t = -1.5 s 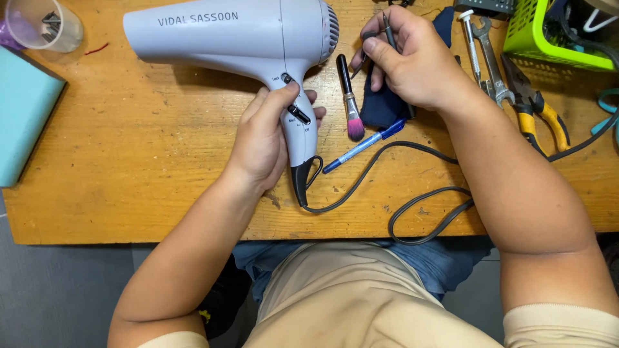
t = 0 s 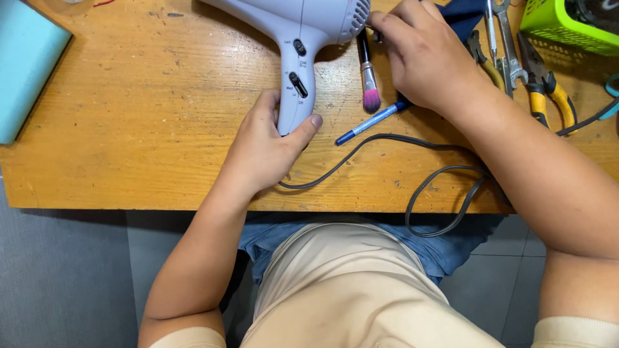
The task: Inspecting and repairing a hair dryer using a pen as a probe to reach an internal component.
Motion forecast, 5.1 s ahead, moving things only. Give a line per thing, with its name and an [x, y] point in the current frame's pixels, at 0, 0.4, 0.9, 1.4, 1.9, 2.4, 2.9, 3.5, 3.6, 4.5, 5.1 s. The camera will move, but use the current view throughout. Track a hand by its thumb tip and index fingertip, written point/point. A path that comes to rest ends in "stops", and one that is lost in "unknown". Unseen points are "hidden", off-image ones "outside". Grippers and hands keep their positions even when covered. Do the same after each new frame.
lavender hair dryer: [295, 24] [259, 16] [326, 77] [303, 95] [300, 100] [269, 80] [236, 48] [225, 42] stops
slim gray precision screwdriver: [379, 37] [394, 26] [394, 26] [394, 26] [394, 26] [394, 26] [381, 49] [381, 54] [384, 51] [427, 19] [423, 15]
small gray microswitch: hidden [368, 38] [368, 38] [368, 38] [368, 38] [368, 38] [368, 38] [368, 38] [368, 38] [366, 29] [371, 7]
left hand: [318, 120]/[296, 107] [330, 138]/[300, 107] [353, 194]/[330, 146] [278, 129]/[277, 96] [276, 111]/[277, 93] [243, 90]/[247, 69] [202, 51]/[220, 61] [281, 124]/[272, 115] [329, 126]/[312, 109] [361, 38]/[351, 39] outside
right hand: [392, 39]/[372, 19] [374, 90]/[372, 54] [396, 107]/[388, 29] [356, 135]/[363, 55] [340, 132]/[357, 74] [350, 109]/[368, 55] [372, 57]/[375, 43] [375, 64]/[377, 51] [375, 63]/[377, 48] [411, 26]/[414, 27] [406, 18]/[401, 16]

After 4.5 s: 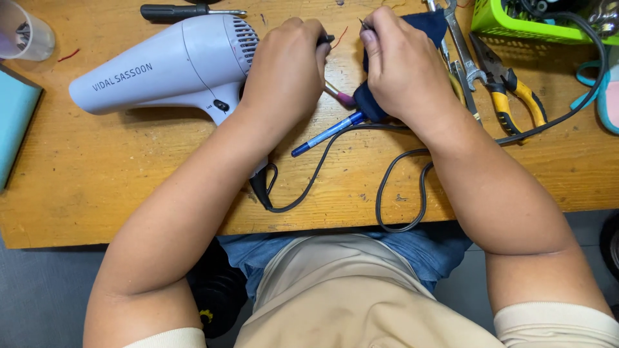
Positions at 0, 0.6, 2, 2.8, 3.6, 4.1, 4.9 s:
small gray microswitch: [327, 40] [326, 19] [347, 30] [356, 37] [348, 37] stops
navy blue cloth: [387, 68] [387, 68] [387, 68] [387, 68] [369, 92] [392, 40] [392, 40]
left hand: [324, 48]/[316, 49] [324, 3]/[326, 8] [341, 31]/[352, 12] [322, 69]/[332, 41] [343, 49]/[335, 40] [342, 59]/[350, 54] [318, 45]/[340, 6]
right hand: [367, 33]/[372, 34] [359, 27]/[356, 25] [351, 29]/[361, 3] [367, 26]/[362, 9] [380, 54]/[388, 35] [362, 57]/[368, 55] [382, 32]/[383, 10]

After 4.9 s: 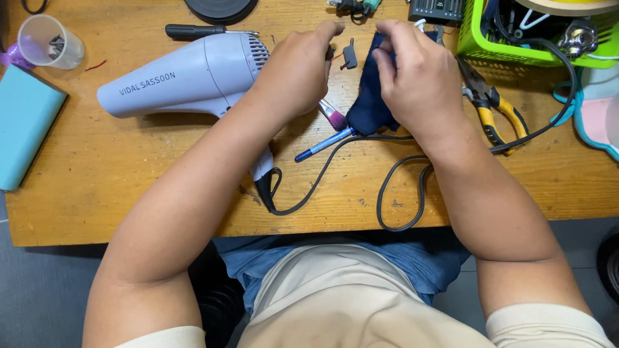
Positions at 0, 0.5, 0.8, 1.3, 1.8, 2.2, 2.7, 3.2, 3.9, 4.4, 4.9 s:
slim gray precision screwdriver: hidden hidden [390, 70] [361, 123] [307, 92] [349, 81] [347, 92] [340, 102] [317, 114] [315, 139] [314, 147]
small dark screw: hidden hidden [317, 68] [316, 89] [314, 110] [278, 80] [278, 84] hidden hidden [328, 127] [330, 137]
left hand: [320, 61]/[341, 27] [319, 64]/[331, 59] [317, 81]/[323, 46] [360, 159]/[371, 148] [318, 120]/[330, 115] [277, 90]/[285, 73] [271, 90]/[282, 70] [274, 97]/[289, 81] [307, 116]/[341, 117] [317, 142]/[339, 150] [318, 152]/[312, 168]
right hand: [379, 50]/[380, 31] [362, 62]/[363, 54] [368, 51]/[368, 46] [364, 121]/[361, 113] [351, 116]/[353, 110] [397, 80]/[404, 77] [398, 79]/[401, 75] [388, 90]/[385, 85] [354, 100]/[345, 93] [342, 115]/[332, 117] [339, 129]/[330, 131]

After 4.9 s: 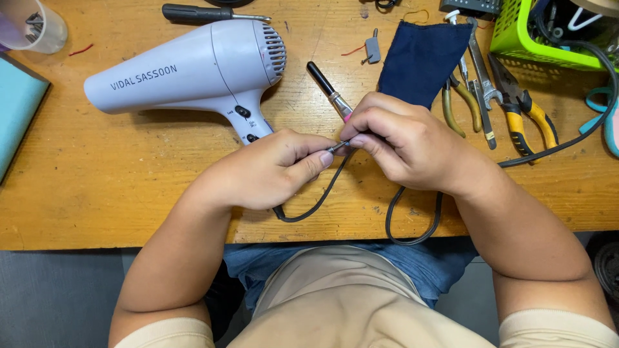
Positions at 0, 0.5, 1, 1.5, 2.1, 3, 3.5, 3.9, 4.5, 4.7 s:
lavender hair dryer: [201, 72] [201, 72] [201, 72] [218, 68] [203, 58] [248, 55] [251, 55] [256, 61] [253, 64] [254, 59]
slim gray precision screwdriver: [327, 152] [305, 135] [348, 95] [347, 108] [365, 117] [370, 129] [366, 127] [370, 132] [368, 132] [364, 128]
small dark screw: [345, 143] [309, 66] [315, 49] [299, 78] [313, 94] [305, 118] [307, 118] hidden hidden hidden
left hand: [331, 158]/[323, 174] [314, 107]/[324, 112] [297, 134]/[276, 142] [258, 100]/[247, 104] [264, 100]/[267, 101] [295, 136]/[309, 99] [314, 136]/[318, 113] [318, 138]/[318, 145] [316, 144]/[311, 151] [315, 138]/[312, 139]
right hand: [356, 135]/[345, 136] [361, 125]/[369, 83] [359, 130]/[354, 114] [365, 128]/[360, 113] [380, 137]/[375, 118] [395, 131]/[388, 124] [388, 129]/[377, 118] [380, 135]/[388, 125] [370, 136]/[383, 124] [366, 138]/[377, 119]

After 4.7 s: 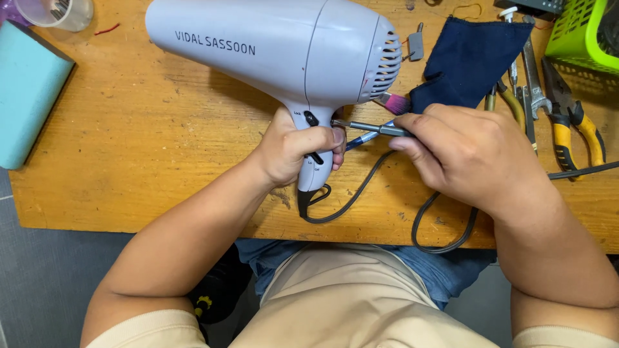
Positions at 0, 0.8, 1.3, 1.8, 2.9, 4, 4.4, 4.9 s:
lavender hair dryer: [287, 53] [287, 52] [290, 49] [285, 49] [295, 53] [307, 58] stops
left hand: [339, 139]/[336, 139] [341, 136]/[333, 137] [343, 135]/[335, 141] [338, 132]/[332, 135] [345, 137]/[345, 141] [353, 141]/[352, 147] stops
right hand: [395, 141]/[407, 121] [393, 135]/[404, 127] [385, 148]/[394, 115] [393, 127]/[401, 116] [389, 132]/[393, 124] [389, 132]/[398, 124] [387, 139]/[396, 130] [386, 136]/[394, 123]

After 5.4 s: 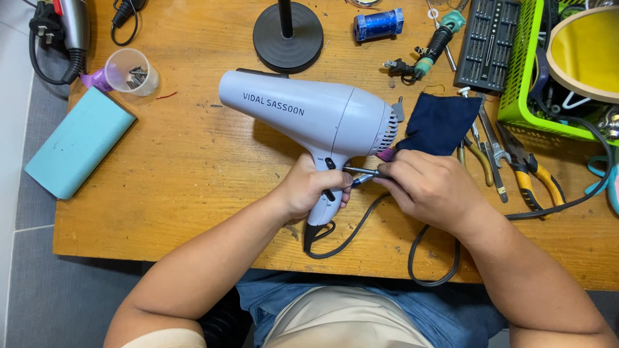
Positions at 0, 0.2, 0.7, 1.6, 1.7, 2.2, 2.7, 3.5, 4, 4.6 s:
right hand: [378, 177]/[383, 171] [380, 178]/[385, 173] [378, 181]/[387, 178] [373, 171]/[375, 163] [371, 173]/[375, 160] [379, 181]/[382, 191] [373, 188]/[371, 183] [378, 185]/[378, 184] [374, 176]/[380, 170] [379, 182]/[381, 174]

